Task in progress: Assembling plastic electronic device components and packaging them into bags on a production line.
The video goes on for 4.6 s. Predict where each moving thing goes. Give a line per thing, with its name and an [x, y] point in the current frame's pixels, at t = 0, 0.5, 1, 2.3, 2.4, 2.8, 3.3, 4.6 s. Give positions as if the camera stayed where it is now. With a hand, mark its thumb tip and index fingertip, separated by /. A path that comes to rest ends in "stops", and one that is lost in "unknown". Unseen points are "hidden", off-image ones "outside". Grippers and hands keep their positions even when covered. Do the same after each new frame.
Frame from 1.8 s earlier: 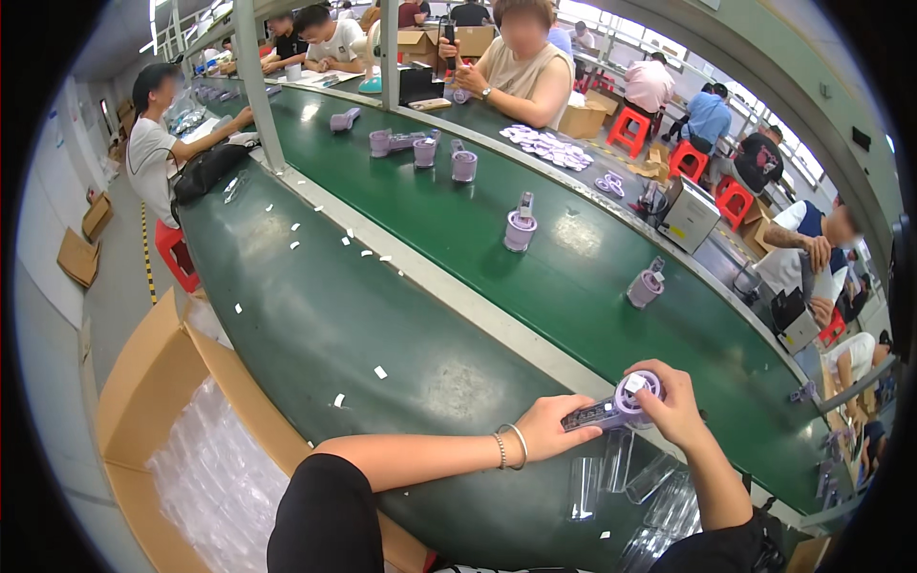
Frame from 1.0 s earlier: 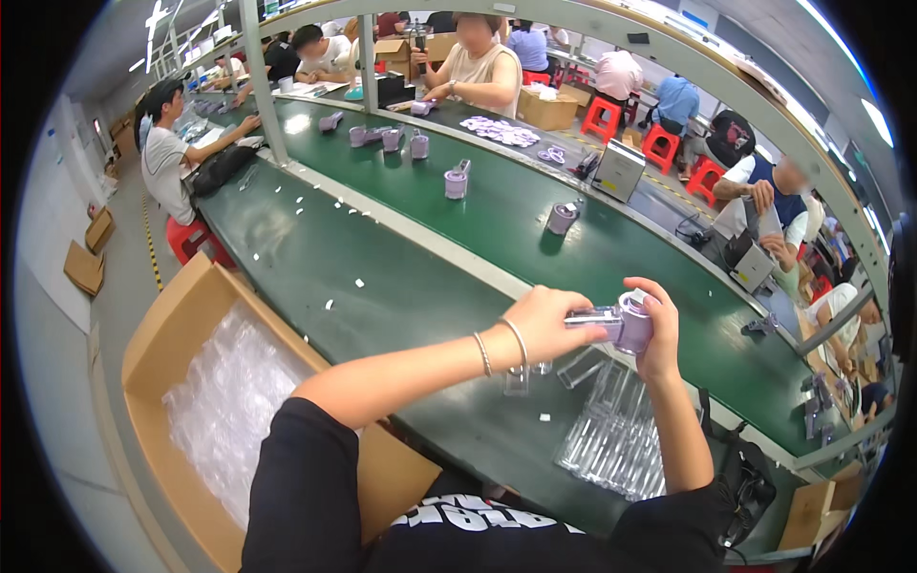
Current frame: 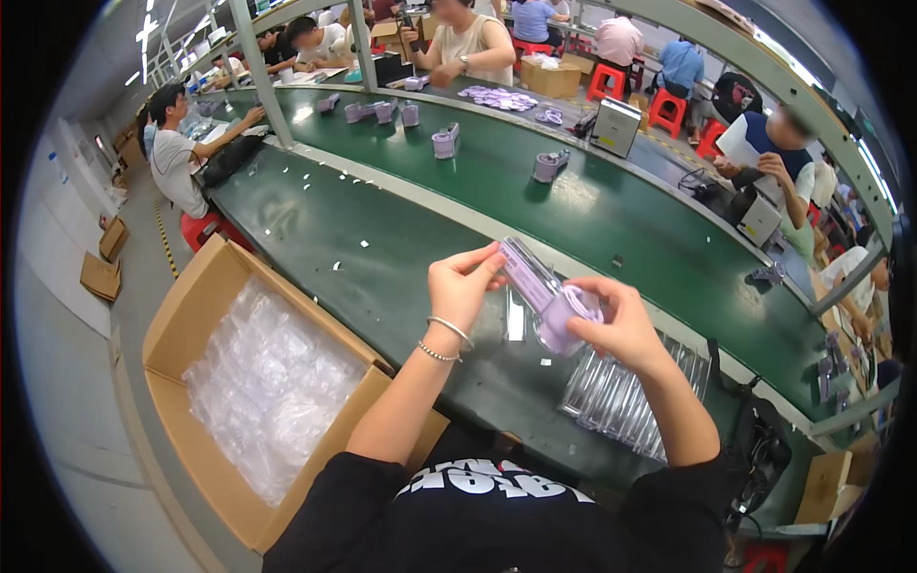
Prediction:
purple handheld fan body: [550, 299] [594, 216] [575, 167] stops
purple handheld fan body: [550, 165] [550, 165] [529, 154] [686, 286] [695, 292] [680, 305] [577, 363] [610, 238]
clear plastic cover: [529, 266] [598, 197] [576, 152] stops
clear plastic cover: [516, 315] [510, 305] [491, 291] [561, 293] [577, 315] [557, 357] [544, 379] [586, 215]
left hand: [497, 254]/[499, 244] [521, 324]/[516, 294] [493, 316]/[483, 293] [517, 307]/[533, 290] [522, 326]/[543, 306] [534, 364]/[554, 348] [560, 395]/[547, 368] [521, 252]/[517, 246]
right hand: [570, 322]/[568, 287] [592, 220]/[613, 220] [523, 163]/[553, 141] [752, 293]/[720, 224] [756, 294]/[716, 227] [726, 307]/[675, 253] [577, 352]/[574, 333] [603, 237]/[623, 233]

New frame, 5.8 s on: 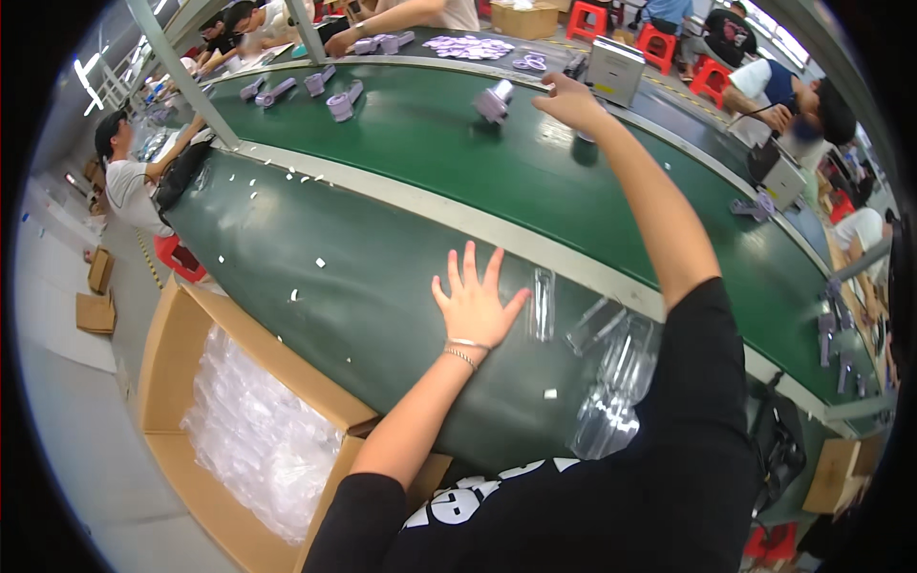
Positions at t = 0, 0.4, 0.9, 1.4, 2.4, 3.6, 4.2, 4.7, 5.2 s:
purple handheld fan body: [493, 103] [487, 103] [491, 93] [491, 95] [465, 117] stops
left hand: [523, 292]/[499, 250] [507, 229]/[482, 212] [476, 114]/[478, 100] [471, 89]/[469, 91] [373, 193]/[367, 163] [522, 277]/[500, 251] [512, 282]/[519, 262] [526, 280]/[515, 281] [523, 285]/[510, 284]
right hand: [536, 104]/[550, 89] [557, 478]/[552, 461] [570, 515]/[573, 507] [566, 519]/[568, 521] [579, 486]/[581, 489] [559, 479]/[569, 481] [530, 532]/[532, 524] outside unknown

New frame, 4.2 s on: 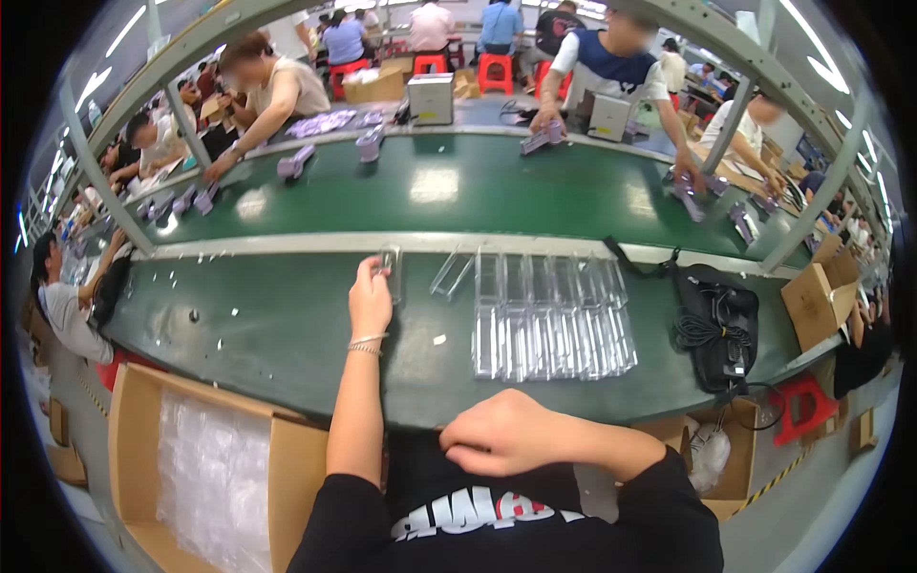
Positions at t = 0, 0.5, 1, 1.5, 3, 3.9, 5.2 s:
clear plastic cover: [391, 275] [391, 277] [383, 281] [387, 281] [380, 278] [385, 283] [372, 270]
left hand: [370, 276]/[373, 261] [381, 270]/[375, 277] [380, 275]/[372, 280] [378, 274]/[370, 280] [371, 270]/[363, 276] [377, 279]/[369, 282] [381, 282]/[365, 259]
right hand: [457, 457]/[456, 450] [575, 517]/[544, 528] [730, 494]/[736, 480] [747, 511]/[720, 534] [739, 524]/[726, 560] [675, 456]/[666, 438] [346, 480]/[333, 474]

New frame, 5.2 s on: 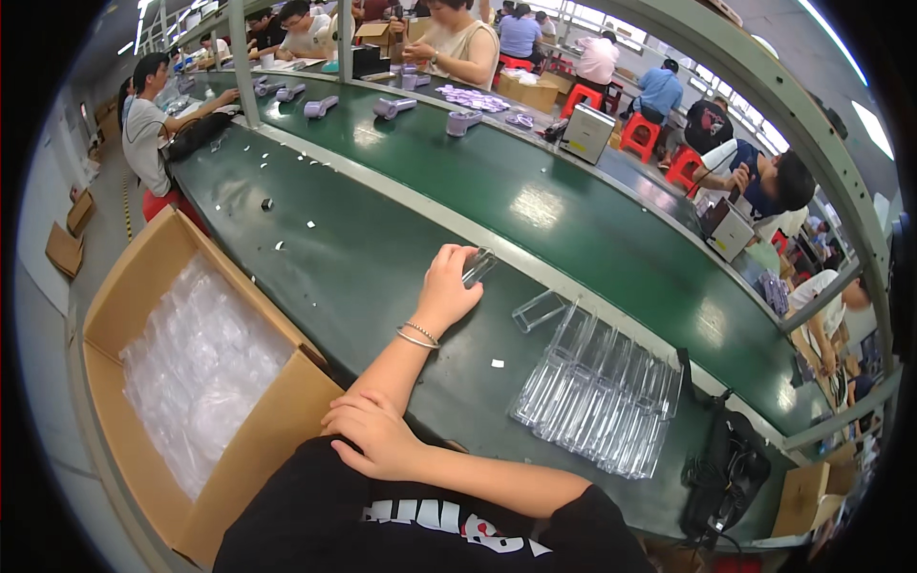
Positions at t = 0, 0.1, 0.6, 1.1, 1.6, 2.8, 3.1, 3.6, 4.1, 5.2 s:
clear plastic cover: [477, 268] [482, 270] [487, 273] [482, 274] [483, 273] [481, 257] [482, 256] [466, 256] [468, 257] [452, 239]
left hand: [475, 282]/[473, 253] [477, 284]/[477, 256] [482, 288]/[483, 263] [478, 287]/[478, 260] [478, 287]/[479, 262] [481, 265]/[470, 247] [488, 266]/[470, 241] [465, 248]/[456, 259] [459, 248]/[462, 257] [452, 252]/[452, 249]
right hand: [339, 443]/[330, 430] [339, 443]/[335, 435] [362, 571]/[349, 562] [314, 480]/[303, 467] [326, 518]/[300, 482] [338, 507]/[300, 473] stops

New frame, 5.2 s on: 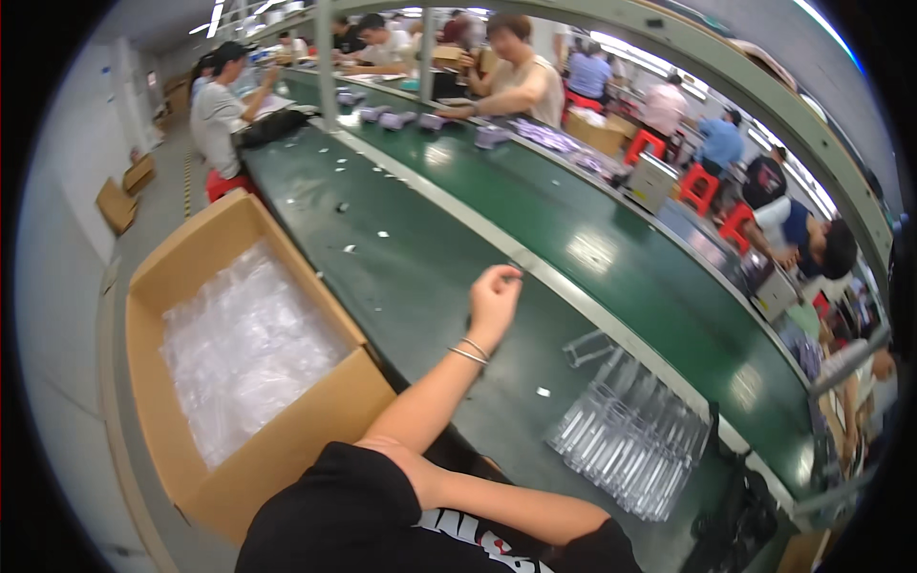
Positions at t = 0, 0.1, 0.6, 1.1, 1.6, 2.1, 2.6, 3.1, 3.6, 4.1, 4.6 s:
clear plastic cover: [516, 266] [512, 264] [529, 268] [518, 266] [502, 235] [516, 262] [479, 248] [496, 251] [526, 266] [531, 277] [539, 298]
left hand: [515, 279]/[515, 276] [510, 275]/[510, 273] [523, 273]/[524, 276] [520, 284]/[523, 253] [511, 284]/[505, 234] [517, 280]/[501, 237] [515, 271]/[510, 251] [514, 273]/[520, 270] [521, 297]/[524, 290] [528, 307]/[527, 300] [529, 302]/[524, 293]

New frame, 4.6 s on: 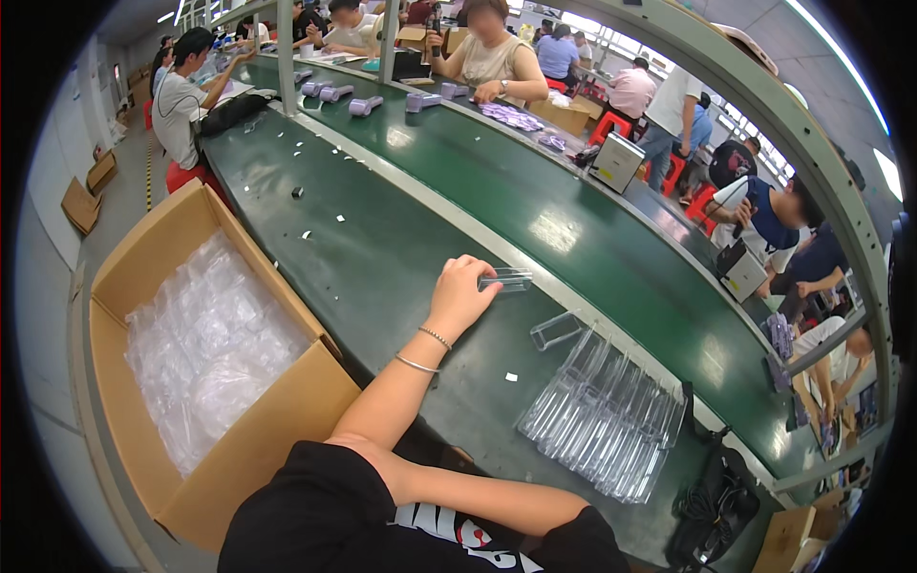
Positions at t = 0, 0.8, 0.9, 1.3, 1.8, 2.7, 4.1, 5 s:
purple handheld fan body: hidden [730, 345] [730, 345] [730, 345] [711, 322] [660, 287] [568, 273] [593, 298]
clear plastic cover: [504, 281] [504, 279] [509, 282] [505, 235] [548, 284] [577, 305] [560, 304] [588, 274]
left hand: [495, 285]/[489, 275] [503, 302]/[491, 284] [505, 298]/[500, 275] [489, 221]/[510, 225] [547, 300]/[551, 263] [575, 317]/[579, 283] [577, 312]/[573, 292] [545, 264]/[569, 257]
right hand: [346, 505]/[309, 458] [339, 495]/[310, 458] [338, 486]/[313, 450] [554, 421]/[557, 399] [714, 342]/[738, 329] [676, 308]/[704, 254] [592, 256]/[599, 262] [622, 335]/[637, 307]

